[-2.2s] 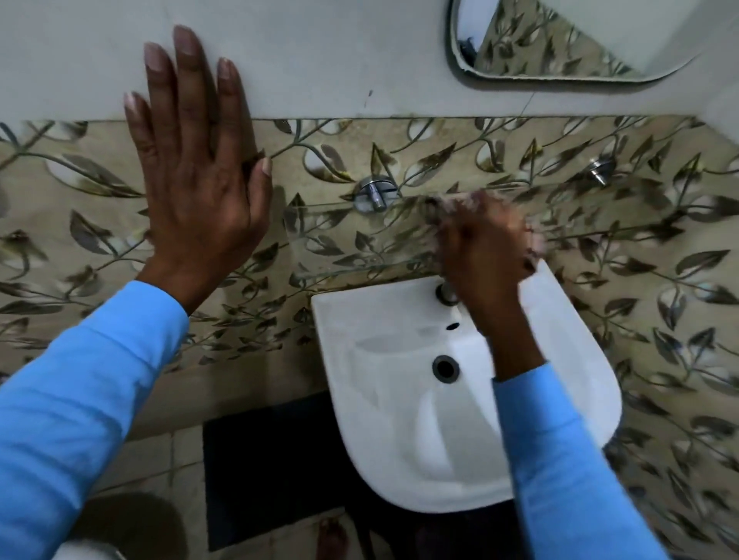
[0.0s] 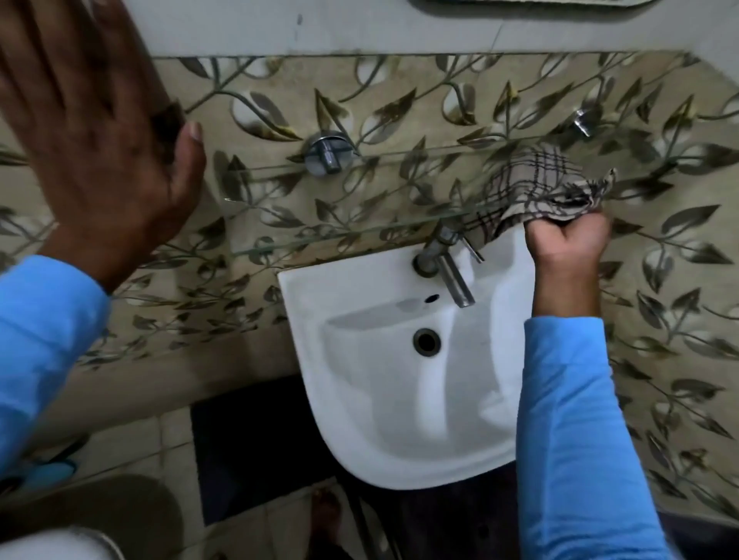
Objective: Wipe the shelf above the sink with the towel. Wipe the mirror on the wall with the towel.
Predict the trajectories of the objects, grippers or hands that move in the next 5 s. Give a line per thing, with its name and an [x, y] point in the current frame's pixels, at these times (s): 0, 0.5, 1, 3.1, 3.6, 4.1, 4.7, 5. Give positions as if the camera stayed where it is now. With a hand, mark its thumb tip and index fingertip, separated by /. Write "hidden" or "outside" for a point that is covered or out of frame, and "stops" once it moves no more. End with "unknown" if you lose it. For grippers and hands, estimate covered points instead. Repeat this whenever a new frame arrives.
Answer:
plaid checked towel: hidden hidden [255, 264] [615, 204] [630, 160] [670, 45] outside outside

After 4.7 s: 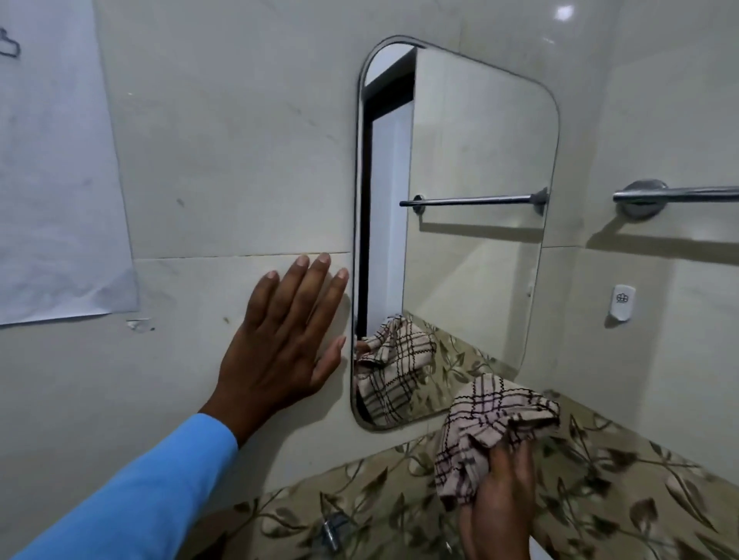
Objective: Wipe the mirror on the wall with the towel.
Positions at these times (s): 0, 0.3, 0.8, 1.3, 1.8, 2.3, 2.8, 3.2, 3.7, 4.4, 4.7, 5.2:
plaid checked towel: [487, 427] [472, 418] [426, 309] [427, 280] [405, 154] [533, 152] [412, 128] [421, 201] [521, 221] [466, 324] [503, 252] [424, 395]
left hand: [332, 328]/[327, 266] [334, 329]/[337, 268] [334, 330]/[341, 275] stops
right hand: [492, 422]/[511, 397] [479, 414]/[477, 400] [414, 310]/[451, 277] [392, 301]/[401, 253] [367, 176]/[366, 118] [516, 147]/[540, 109] [371, 140]/[384, 79] [389, 217]/[393, 165] [508, 217]/[539, 189] [444, 326]/[465, 291] [486, 242]/[517, 215] [409, 414]/[427, 374]

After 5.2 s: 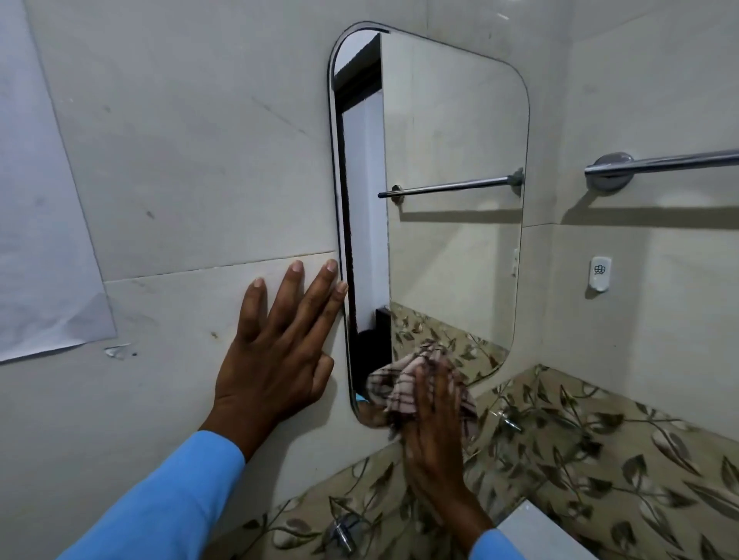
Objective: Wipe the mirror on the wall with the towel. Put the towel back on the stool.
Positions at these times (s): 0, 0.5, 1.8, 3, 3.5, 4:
plaid checked towel: [423, 386] [495, 180] outside hidden hidden hidden
left hand: [318, 343]/[331, 275] [319, 344]/[331, 274] [259, 558]/[287, 418] unknown
right hand: [409, 406]/[424, 364] [483, 168]/[512, 151] outside/[381, 557] unknown

